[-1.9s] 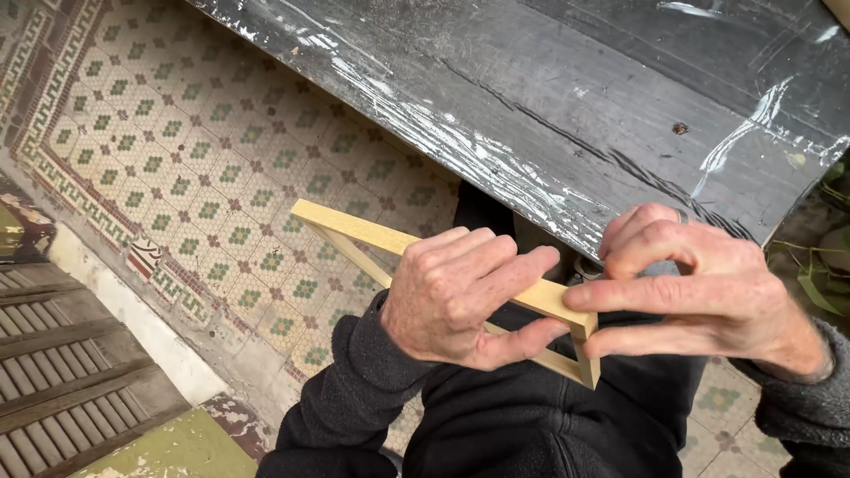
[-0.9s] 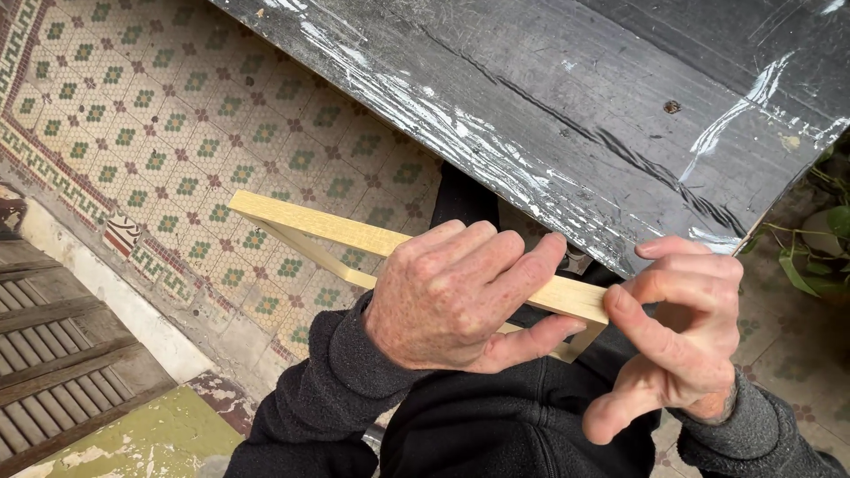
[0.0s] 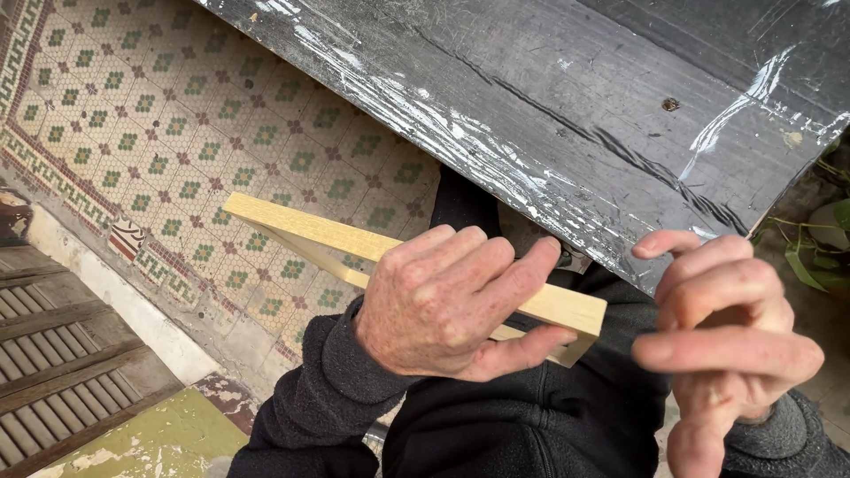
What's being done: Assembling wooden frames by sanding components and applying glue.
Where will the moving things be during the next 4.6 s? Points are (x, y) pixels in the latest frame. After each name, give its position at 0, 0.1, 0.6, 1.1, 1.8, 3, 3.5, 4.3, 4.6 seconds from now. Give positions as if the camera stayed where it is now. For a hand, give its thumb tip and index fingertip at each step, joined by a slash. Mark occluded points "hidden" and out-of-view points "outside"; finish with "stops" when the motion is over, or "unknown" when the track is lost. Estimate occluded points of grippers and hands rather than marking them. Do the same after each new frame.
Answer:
light wooden rectangular frame: (418, 279) (423, 280) (427, 281) (431, 283) (366, 284) (367, 286) (355, 290) (340, 293) (329, 296)
left hand: (568, 326)/(552, 241) (570, 329)/(554, 245) (574, 334)/(558, 250) (575, 340)/(563, 258) (546, 303)/(517, 228) (531, 316)/(505, 235) (171, 278)/(222, 210) (487, 312)/(436, 211) (501, 307)/(434, 218)
right hand: outside/(634, 350) outside/(644, 313) outside/(621, 297) outside/(619, 321) (584, 452)/(687, 232) (602, 449)/(693, 273) (498, 348)/(649, 210) (605, 394)/(662, 194) (519, 430)/(615, 318)

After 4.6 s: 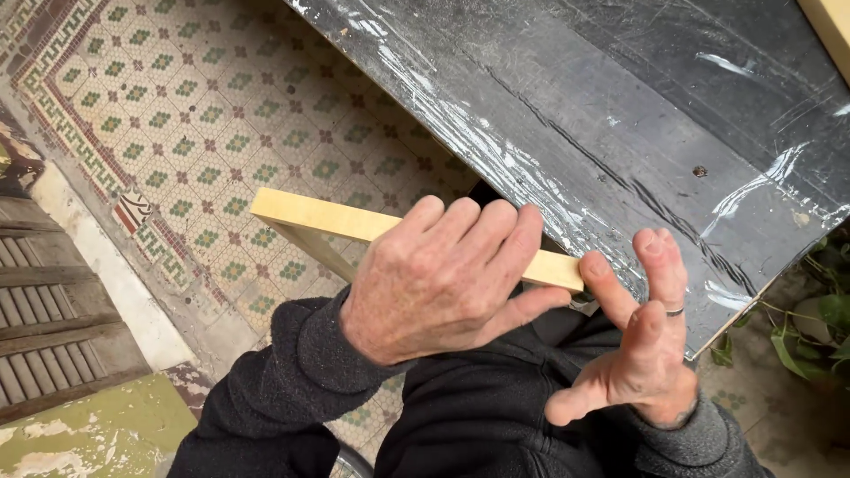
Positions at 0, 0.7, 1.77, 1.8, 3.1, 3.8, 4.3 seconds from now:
light wooden rectangular frame: (418, 259) (426, 265) (438, 266) (438, 265) (446, 267) stops
left hand: (564, 296)/(526, 209) (575, 311)/(536, 223) (578, 329)/(552, 236) (576, 323)/(549, 235) (577, 322)/(553, 238) (577, 323)/(556, 237) (574, 327)/(554, 246)
right hand: (549, 422)/(671, 310) (583, 449)/(609, 268) outside/(609, 309) outside/(608, 318) outside/(613, 338) outside/(617, 334) outside/(607, 345)

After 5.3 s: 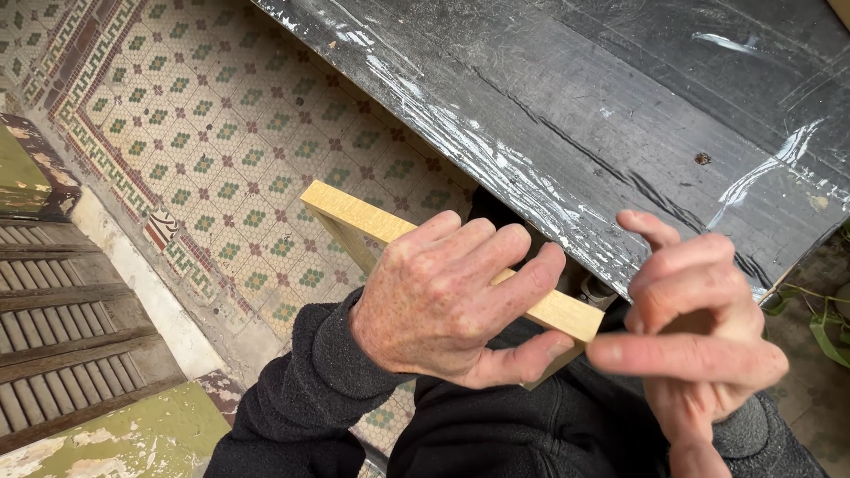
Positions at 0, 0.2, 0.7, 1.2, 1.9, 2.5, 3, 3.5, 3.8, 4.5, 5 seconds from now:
light wooden rectangular frame: (445, 279) (430, 276) (327, 274) (325, 207) (364, 189) (361, 193) (369, 197) (395, 133) (590, 109) (661, 159) (661, 159)
left hand: (568, 332)/(550, 246) (525, 297)/(507, 234) (319, 331)/(346, 305) (486, 291)/(478, 260) (491, 283)/(490, 248) (484, 277)/(483, 240) (487, 285)/(484, 248) (312, 318)/(349, 293) (396, 97)/(415, 119) (680, 158)/(692, 78) outside
right hand: outside/(606, 335) outside/(633, 355) (705, 383)/(549, 236) (507, 421)/(512, 262) (550, 387)/(569, 226) (526, 423)/(589, 286) (468, 292)/(560, 124) (513, 259)/(501, 227) (505, 366)/(488, 333) (758, 411)/(746, 274) outside

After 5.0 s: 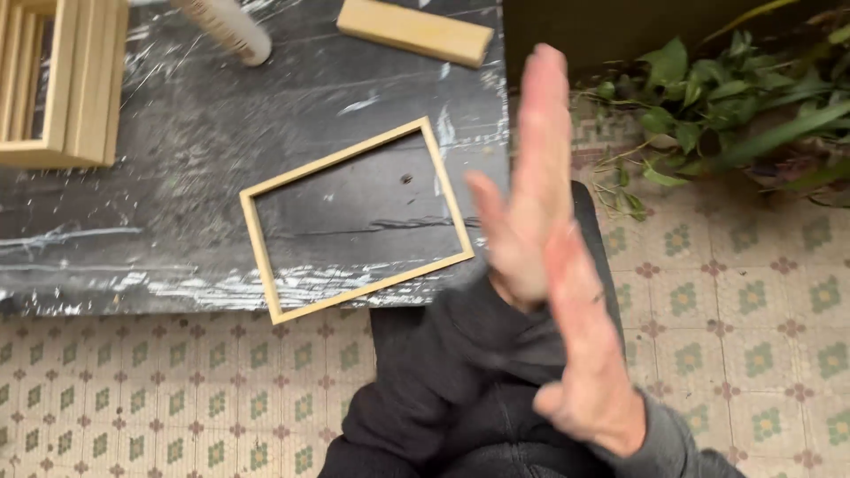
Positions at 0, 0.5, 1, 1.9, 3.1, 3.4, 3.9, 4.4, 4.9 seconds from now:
yellowish sanding block: (414, 31) (414, 31) (414, 31) (414, 31) (433, 57) (435, 115) (437, 224) (429, 247) (418, 266)
left hand: (487, 200)/(565, 86) (552, 160)/(617, 95) (515, 160)/(584, 98) (445, 274)/(490, 167) (463, 353)/(459, 323) (439, 306)/(425, 275) (447, 285)/(436, 266) (469, 298)/(435, 269) (472, 303)/(440, 273)
right hand: (544, 329)/(584, 217) (617, 313)/(637, 179) (556, 305)/(586, 199) (481, 424)/(511, 280) (491, 67)/(496, 69) (479, 47)/(497, 41) (508, 265)/(487, 231) (504, 271)/(481, 240) (498, 295)/(477, 258)

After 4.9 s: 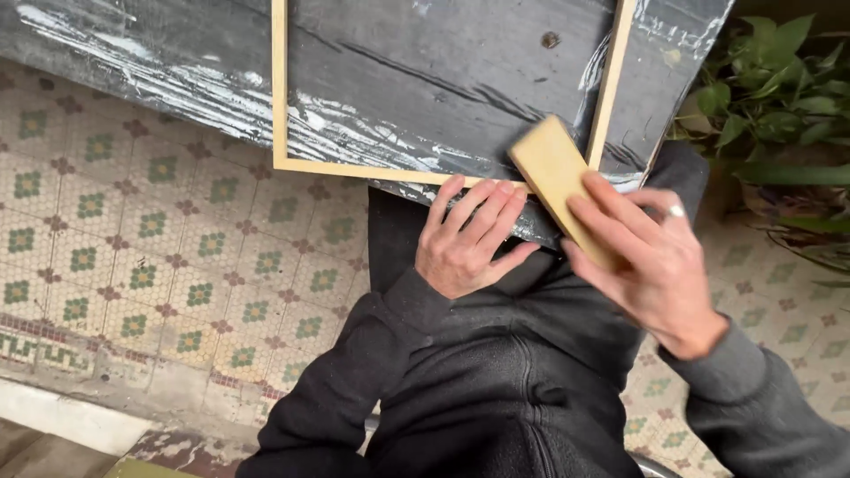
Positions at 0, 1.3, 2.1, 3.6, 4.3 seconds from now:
light wooden rectangular frame: (445, 66) (447, 64) (453, 61) (462, 63) (450, 52)
yellowish sanding block: (571, 193) (575, 170) (576, 194) (613, 143) (595, 185)
left hand: (535, 238)/(524, 190) (531, 243)/(516, 195) (536, 245)/(523, 195) (547, 245)/(529, 190) (533, 227)/(514, 174)
right hand: (586, 246)/(595, 194) (588, 240)/(594, 188) (585, 243)/(596, 192) (579, 203)/(597, 154) (591, 234)/(600, 184)

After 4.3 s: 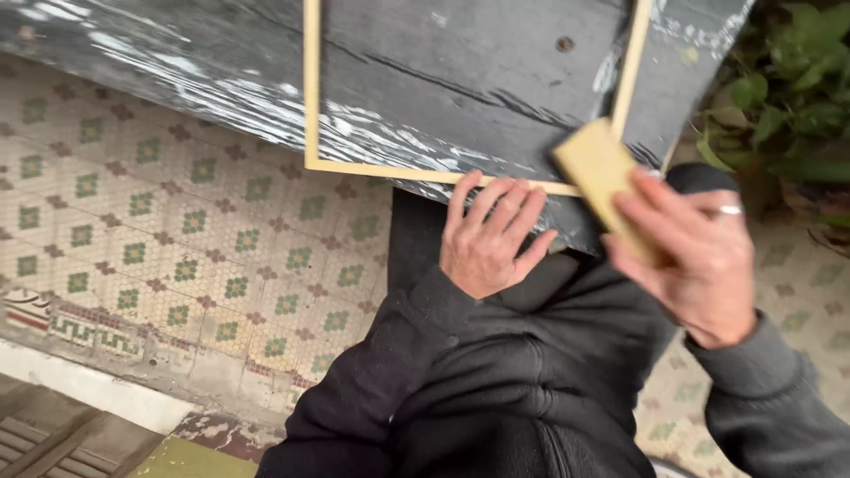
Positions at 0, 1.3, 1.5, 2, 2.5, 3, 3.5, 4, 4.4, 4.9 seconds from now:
light wooden rectangular frame: (467, 64) (455, 73) (459, 80) (465, 76) (471, 75) (467, 75) (463, 69) (456, 72) (472, 70) (465, 62)
yellowish sanding block: (615, 194) (586, 197) (582, 160) (612, 143) (634, 164) (624, 197) (605, 204) (578, 192) (633, 178) (600, 205)
left hand: (554, 234)/(533, 182) (537, 236)/(534, 188) (539, 242)/(537, 195) (538, 246)/(538, 199) (537, 243)/(535, 196) (534, 239)/(532, 191) stops
right hand: (614, 241)/(622, 191) (609, 240)/(619, 199) (592, 228)/(602, 181) (602, 217)/(612, 169) (612, 222)/(622, 175) (622, 241)/(628, 195) (623, 243)/(631, 201) (601, 251)/(605, 206) (617, 231)/(625, 181) (618, 246)/(628, 203)

